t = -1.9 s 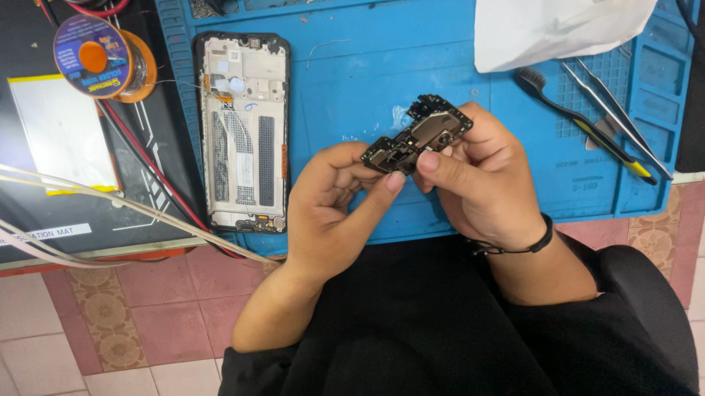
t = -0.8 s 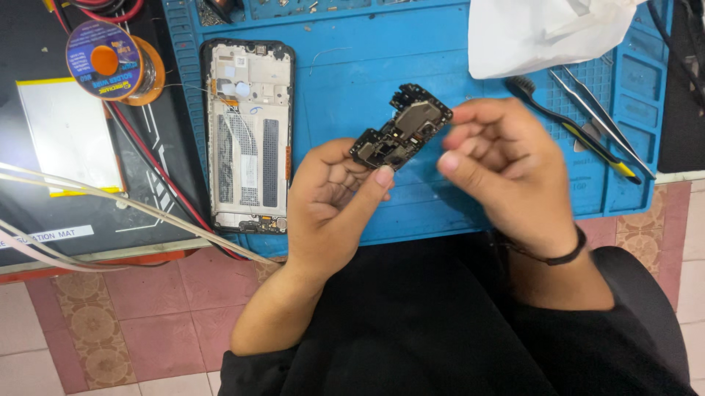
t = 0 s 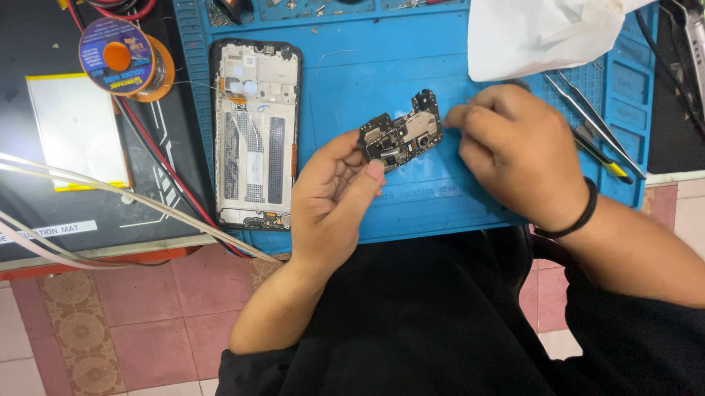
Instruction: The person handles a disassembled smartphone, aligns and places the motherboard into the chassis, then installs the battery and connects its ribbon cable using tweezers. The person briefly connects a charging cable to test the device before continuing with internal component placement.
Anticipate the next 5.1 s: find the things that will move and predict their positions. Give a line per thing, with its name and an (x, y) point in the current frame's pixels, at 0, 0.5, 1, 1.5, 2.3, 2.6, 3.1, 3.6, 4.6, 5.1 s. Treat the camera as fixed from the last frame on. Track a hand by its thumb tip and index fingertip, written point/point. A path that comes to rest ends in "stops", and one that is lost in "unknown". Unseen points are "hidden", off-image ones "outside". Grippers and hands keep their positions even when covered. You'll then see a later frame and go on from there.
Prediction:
black phone motherboard: (401, 133) (403, 136) (393, 132) (396, 142) (402, 168) (404, 172) (411, 174) (410, 180) (413, 158) (422, 154)
left hand: (376, 171)/(368, 130) (377, 170)/(372, 134) (368, 169)/(361, 133) (369, 172)/(366, 133) (375, 177)/(381, 138) (380, 178)/(385, 142) (387, 176)/(388, 152) (388, 174)/(391, 150) (379, 170)/(381, 143) (381, 179)/(380, 157)
right hand: (464, 130)/(456, 120) (457, 147)/(455, 128) (433, 160)/(428, 148) (469, 137)/(478, 121) (424, 158)/(383, 111) (422, 164)/(382, 127) (434, 163)/(409, 160) (429, 172)/(408, 164) (441, 146)/(411, 104) (443, 154)/(438, 137)

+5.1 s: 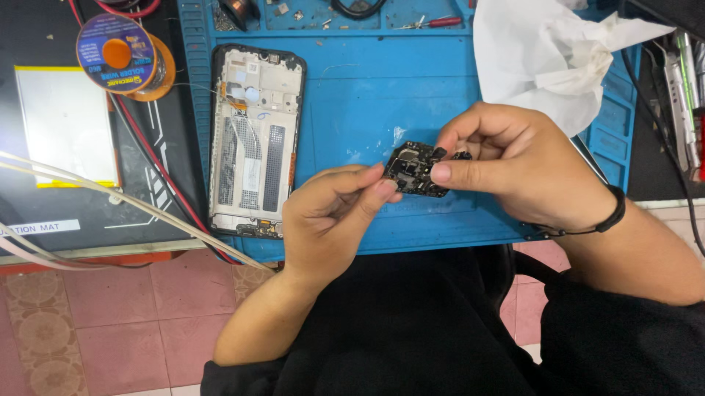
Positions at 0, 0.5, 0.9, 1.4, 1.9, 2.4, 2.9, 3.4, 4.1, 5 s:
black phone motherboard: (424, 171) (436, 174) (431, 173) (440, 174) (426, 171) (427, 185) (501, 208) (591, 208) (579, 192) (509, 153)
small black camera module: (438, 153) (446, 161) (442, 158) (438, 158) (435, 158) (433, 173) (518, 195) (625, 195) (601, 175) hidden
left hand: (383, 193)/(383, 171) (399, 204)/(395, 172) (398, 201)/(399, 176) (402, 205)/(401, 182) (388, 206)/(385, 165) (386, 212)/(381, 179) (438, 232)/(439, 192) (508, 231)/(522, 179) (500, 223)/(509, 165) (456, 184)/(460, 140)
right hand: (445, 172)/(440, 154) (443, 180)/(444, 161) (442, 178)/(442, 161) (448, 175)/(446, 163) (432, 179)/(443, 147) (431, 201)/(439, 167) (508, 226)/(540, 180) (600, 239)/(668, 180) (578, 220)/(630, 151) (514, 175)/(525, 117)

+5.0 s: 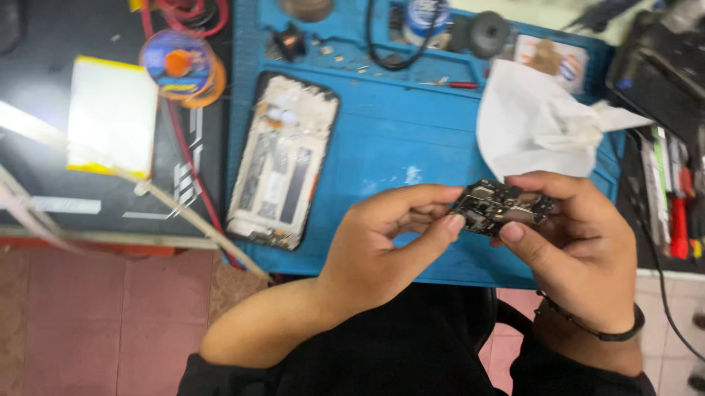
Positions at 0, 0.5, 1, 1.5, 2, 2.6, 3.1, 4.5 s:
black phone motherboard: (502, 208) (424, 199) (410, 202) (412, 207) (412, 207) (412, 207) (412, 207) (525, 169)
phone chassis with silver interior: (283, 162) (283, 162) (283, 162) (283, 162) (271, 157) (296, 162) (385, 190) (404, 198)
left hand: (455, 229)/(461, 192) (309, 201)/(241, 120) (304, 215)/(245, 106) (275, 186)/(221, 91) (262, 196)/(227, 98) (133, 207)/(63, 129) (377, 208)/(377, 171) (382, 205)/(400, 185)
right hand: (506, 228)/(517, 179) (438, 215)/(436, 195) (425, 215)/(437, 184) (383, 227)/(391, 206) (304, 139)/(329, 113) (331, 138)/(331, 106) (436, 166)/(435, 156) (551, 196)/(544, 177)

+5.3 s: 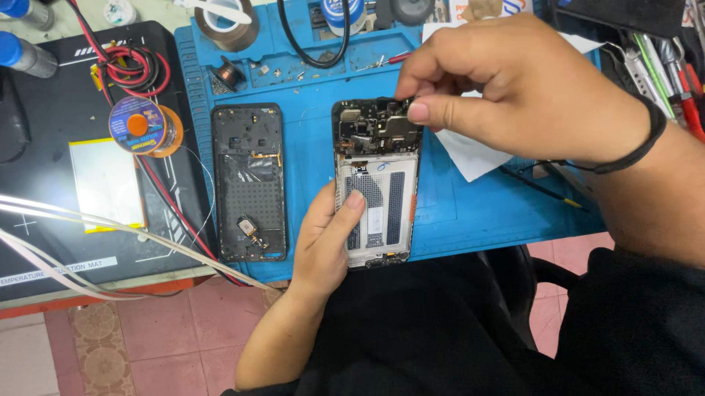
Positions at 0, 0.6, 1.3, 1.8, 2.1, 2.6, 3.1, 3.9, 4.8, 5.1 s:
black phone motherboard: (380, 126) (379, 130) (382, 131) (384, 132) (382, 144) (387, 143) (388, 153) (374, 134) (402, 141) (401, 146)
phone chassis with silver interior: (377, 184) (375, 183) (379, 183) (381, 183) (377, 192) (376, 191) (378, 197) (372, 179) (394, 175) (395, 178)
left hand: (355, 196)/(372, 172) (355, 195)/(371, 170) (358, 196)/(375, 172) (360, 198)/(379, 175) (340, 172)/(362, 168) (347, 160)/(361, 160) (352, 158)/(366, 154) (336, 151)/(351, 141) (369, 161)/(376, 150) (371, 165)/(377, 154)
right hand: (412, 118)/(405, 95) (413, 112)/(411, 97) (413, 114)/(415, 100) (418, 112)/(422, 77) (405, 138)/(395, 111) (423, 146)/(414, 110) (422, 152)/(416, 125) (410, 133)/(422, 105) (431, 136)/(454, 98) (439, 134)/(461, 102)

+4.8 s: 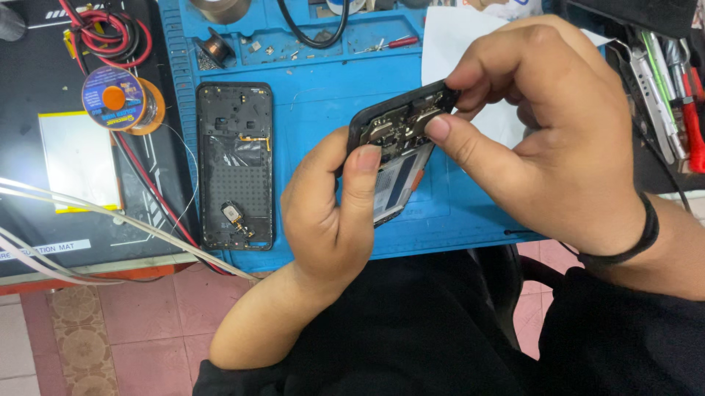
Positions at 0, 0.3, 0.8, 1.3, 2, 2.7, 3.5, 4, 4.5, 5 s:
black phone motherboard: (405, 128) (404, 132) (404, 134) (364, 94) (361, 85) (360, 83) (363, 69) (365, 83) (365, 86) (368, 94)
phone chassis with silver interior: (395, 165) (398, 167) (399, 169) (362, 141) (366, 144) (366, 141) (362, 139) (364, 139) (366, 145) (373, 150)
left hand: (368, 148)/(376, 136) (371, 152)/(376, 141) (371, 156)/(379, 142) (326, 115)/(332, 97) (317, 99)/(338, 97) (321, 104)/(340, 99) (298, 97)/(341, 99) (304, 98)/(345, 102) (318, 104)/(346, 95) (336, 110)/(351, 88)
right hand: (437, 123)/(465, 81) (446, 121)/(473, 86) (455, 107)/(473, 86) (409, 70)/(431, 57) (408, 60)/(413, 39) (407, 49)/(411, 39) (411, 39)/(410, 27) (410, 49)/(408, 43) (402, 50)/(402, 45) (404, 58)/(402, 49)

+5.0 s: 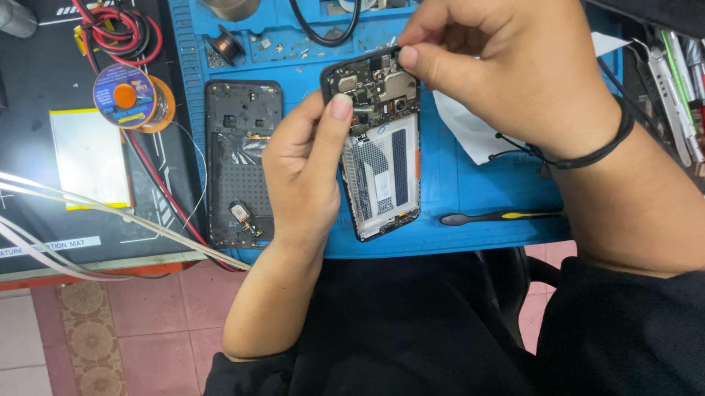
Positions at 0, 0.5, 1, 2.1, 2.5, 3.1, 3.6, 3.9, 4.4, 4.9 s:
black phone motherboard: (373, 91) (370, 93) (365, 91) (362, 98) (361, 102) (366, 106) (372, 110) (374, 113) (352, 97) (354, 98)
left hand: (341, 107)/(357, 85) (336, 107)/(356, 96) (324, 103)/(346, 84) (327, 104)/(340, 104) (337, 108)/(342, 100) (343, 111)/(348, 110) (354, 116)/(354, 108) (357, 119)/(356, 111) (322, 104)/(328, 114) (322, 105)/(329, 115)
right hand: (411, 55)/(409, 45) (400, 57)/(405, 46) (391, 61)/(393, 49) (393, 71)/(379, 53) (393, 78)/(386, 71) (392, 85)/(377, 68) (379, 81)/(382, 85) (378, 77)/(386, 82) (387, 103)/(365, 81) (381, 92)/(407, 101)

